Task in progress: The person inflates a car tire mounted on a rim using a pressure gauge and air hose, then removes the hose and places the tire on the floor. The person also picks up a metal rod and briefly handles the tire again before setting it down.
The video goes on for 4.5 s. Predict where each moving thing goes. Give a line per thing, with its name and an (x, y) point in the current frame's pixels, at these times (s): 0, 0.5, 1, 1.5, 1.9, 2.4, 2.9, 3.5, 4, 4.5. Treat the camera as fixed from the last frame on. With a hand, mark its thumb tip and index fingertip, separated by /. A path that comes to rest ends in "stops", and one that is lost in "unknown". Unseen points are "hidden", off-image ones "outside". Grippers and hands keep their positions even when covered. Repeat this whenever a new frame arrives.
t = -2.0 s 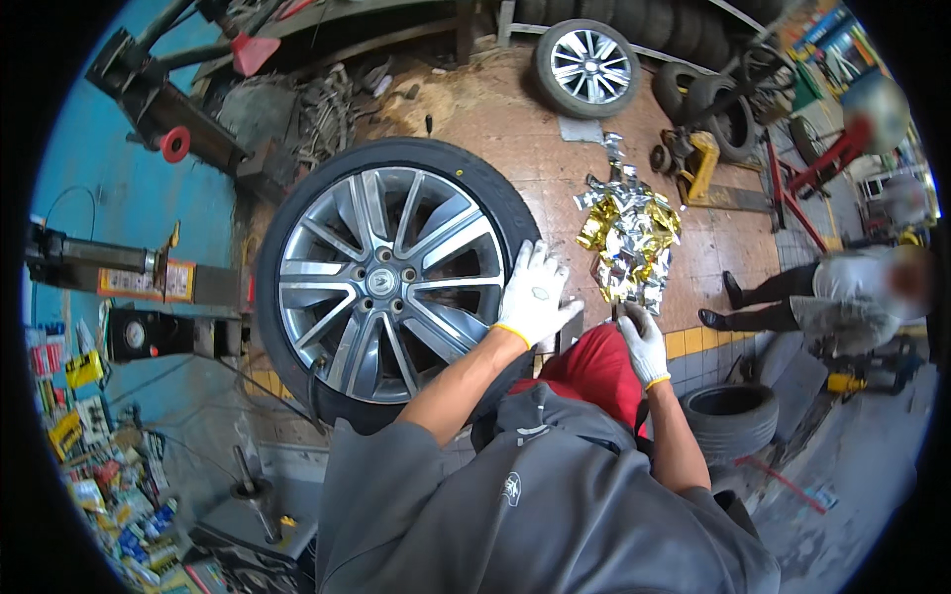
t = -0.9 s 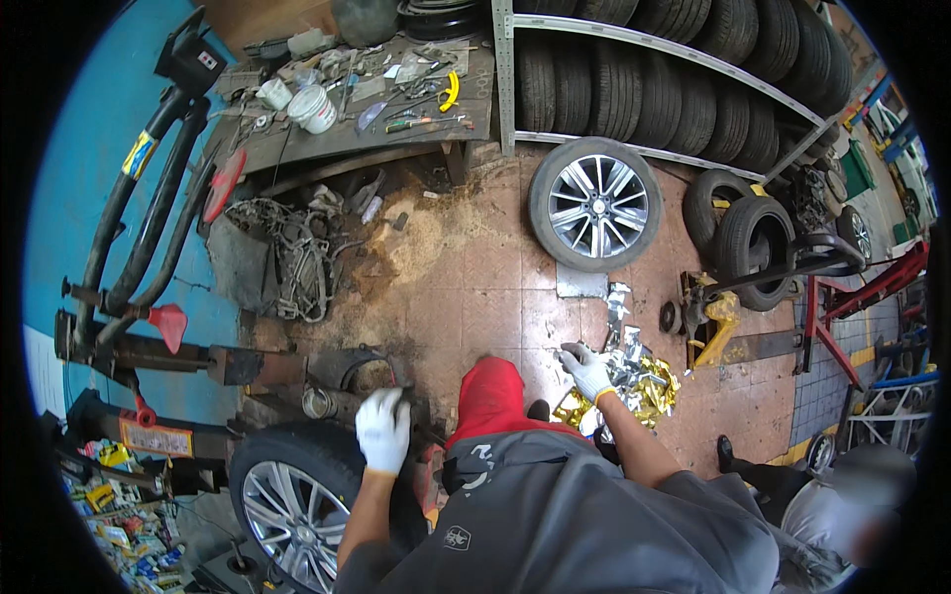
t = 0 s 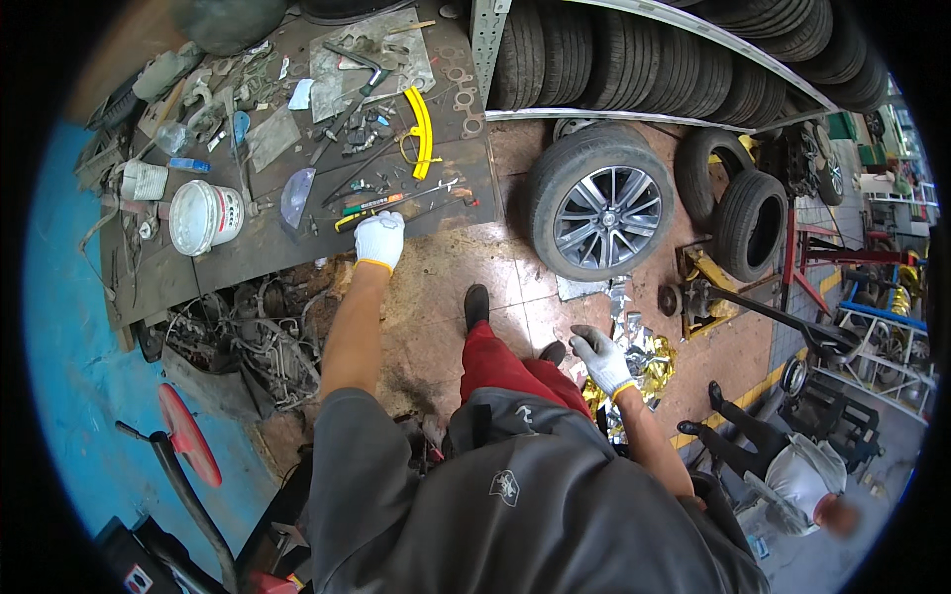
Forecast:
thin metal rod with red crank tip: (398, 221) (510, 292) (575, 306) (716, 380) (783, 547) outside outside outside outside outside
left hand: (391, 224)/(389, 224) (496, 302)/(486, 302) (431, 203)/(424, 206) (479, 217)/(468, 216) (669, 395)/(679, 387) (715, 516)/(716, 511) (708, 549)/(704, 547) (657, 588)/(653, 586) outside outside
right hand: (575, 340)/(572, 332) (525, 284)/(510, 291) (575, 300)/(562, 314) (662, 380)/(642, 386) (695, 499)/(679, 491) (670, 582)/(668, 571) outside/(666, 587) outside outside outside

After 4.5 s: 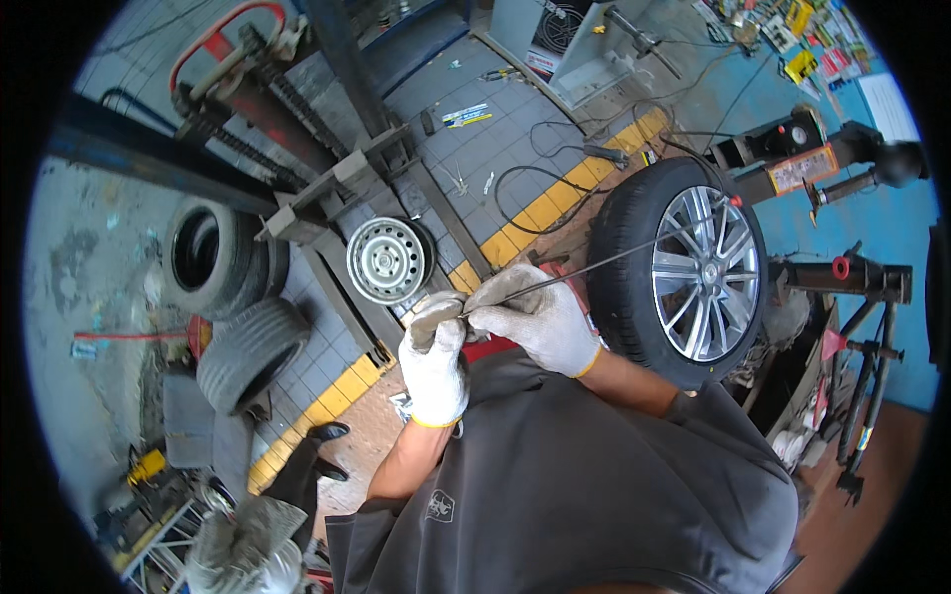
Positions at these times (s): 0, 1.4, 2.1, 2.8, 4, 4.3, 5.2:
thin metal rod with red crank tip: (594, 266) (721, 268) (697, 287) (678, 259) (700, 289) (719, 268) (763, 243)
black air hose: hidden (723, 129) (705, 140) (749, 156) (751, 140) stops
left hand: (447, 320)/(448, 304) (708, 174)/(719, 184) (705, 221)/(706, 215) (743, 219)/(744, 223) (742, 226)/(741, 239) (734, 229)/(733, 240) (734, 225)/(731, 234)
right hand: (479, 316)/(479, 297) (710, 206)/(709, 213) (704, 235)/(703, 242) (699, 224)/(693, 228) (693, 222)/(691, 236) (696, 221)/(693, 235) (809, 266)/(789, 249)

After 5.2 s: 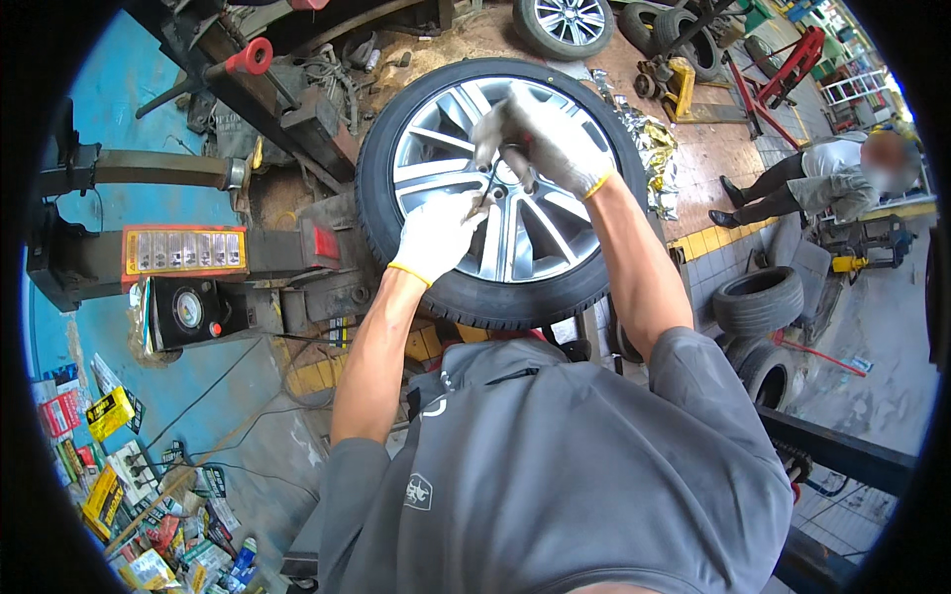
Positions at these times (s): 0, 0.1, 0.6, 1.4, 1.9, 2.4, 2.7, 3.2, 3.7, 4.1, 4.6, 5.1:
thin metal rod with red crank tip: (495, 166) (483, 175) (493, 165) (488, 184) (496, 185) (502, 186) (506, 188) (619, 182) (618, 203) (616, 196) stops
left hand: (483, 214)/(481, 205) (477, 212)/(471, 204) (471, 245)/(463, 248) (470, 246)/(461, 249) (472, 245)/(467, 247) (471, 244)/(469, 248) (471, 246)/(469, 250) (474, 244)/(464, 242) (451, 236)/(442, 233) (432, 245)/(440, 238) (345, 272)/(397, 256) (413, 305)/(406, 280)
right hand: (528, 82)/(481, 129) (511, 101)/(483, 153) (519, 100)/(499, 134) (505, 115)/(496, 149) (535, 99)/(518, 120) (518, 129)/(516, 136) (530, 133)/(527, 141) (593, 234)/(595, 230) (595, 266)/(583, 251) (542, 274)/(532, 248) (426, 324)/(405, 306) (428, 323)/(420, 297)

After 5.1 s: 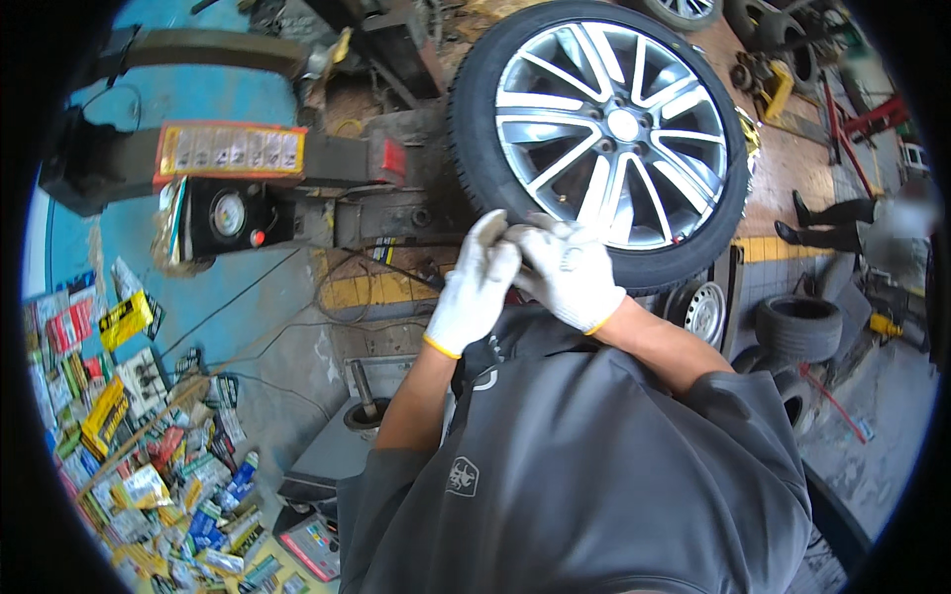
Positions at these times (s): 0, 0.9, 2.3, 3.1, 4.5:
black air hose: (401, 272) (531, 303) (507, 304) (502, 318) (519, 345)
left hand: (504, 247)/(495, 215) (630, 289)/(618, 267) (446, 271)/(443, 265) (249, 254)/(211, 274) (246, 258)/(206, 287)
right hand: (513, 269)/(513, 239) (598, 130)/(563, 147) (588, 199)/(584, 195) (594, 207)/(590, 198) (607, 216)/(606, 209)

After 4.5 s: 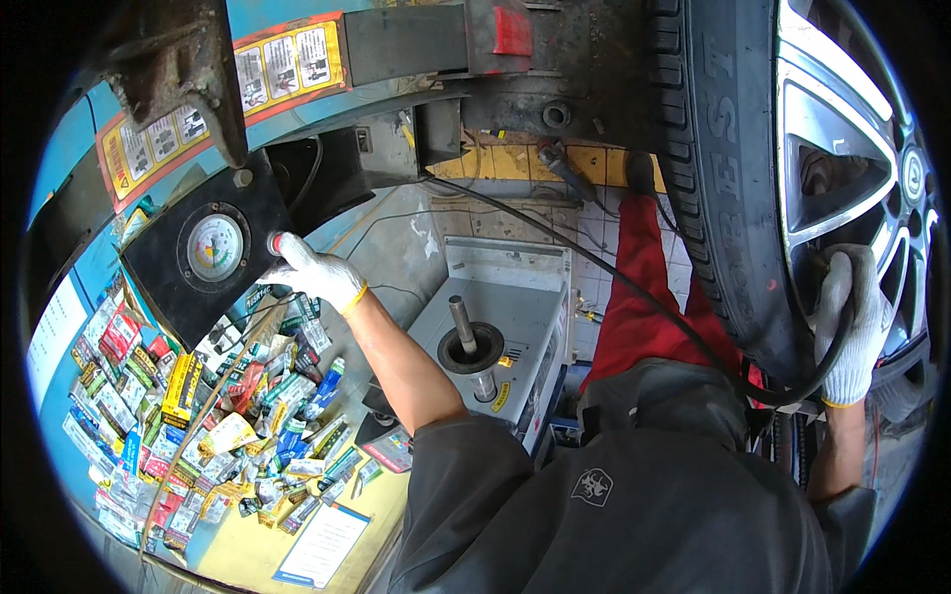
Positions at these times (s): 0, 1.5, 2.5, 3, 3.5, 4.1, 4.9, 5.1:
black air hose: (654, 304) (495, 170) stops
left hand: (285, 229)/(246, 264) (314, 243)/(343, 224) (907, 261)/(906, 242) unknown
right hand: (835, 271)/(837, 254) (877, 330)/(922, 310) (899, 399)/(904, 384) unknown

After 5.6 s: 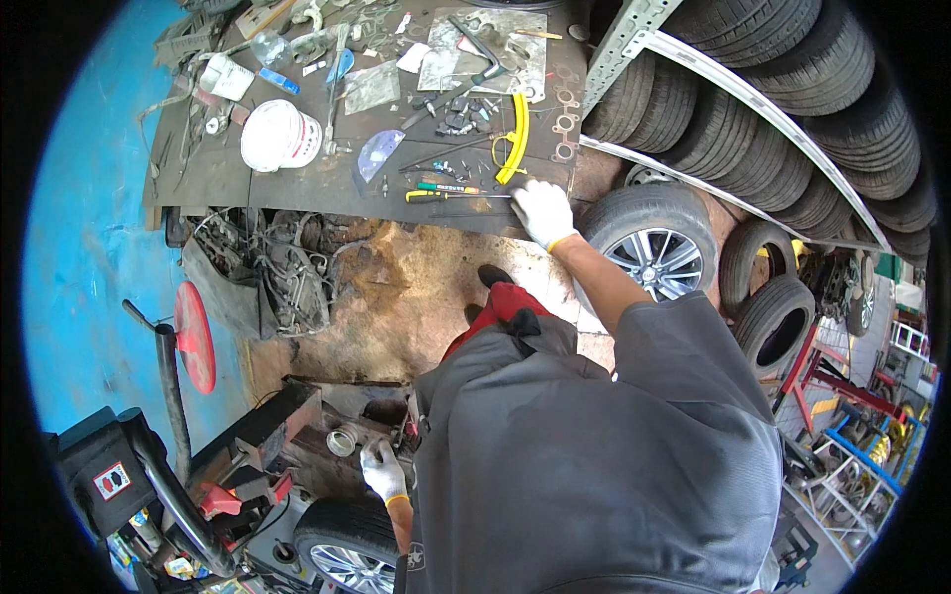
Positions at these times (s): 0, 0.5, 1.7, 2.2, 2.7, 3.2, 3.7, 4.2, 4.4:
small lubricant brush: hidden hidden (346, 426) (354, 420) (347, 433) (338, 449) (339, 444) (338, 430) (291, 472)
left hand: (380, 443)/(379, 443) (414, 462)/(409, 459) (405, 574)/(406, 572) (417, 576)/(416, 573) (418, 576)/(417, 573) (419, 576)/(419, 572) (419, 576)/(420, 572) (411, 571)/(409, 571) (404, 570)/(403, 571)
right hand: (514, 206)/(516, 196) (489, 183)/(494, 180) (353, 417)/(347, 398) (350, 413)/(347, 398) (348, 429)/(348, 418) (342, 439)/(341, 434) (342, 436)/(341, 426) (334, 422)/(334, 407) (288, 456)/(283, 448)

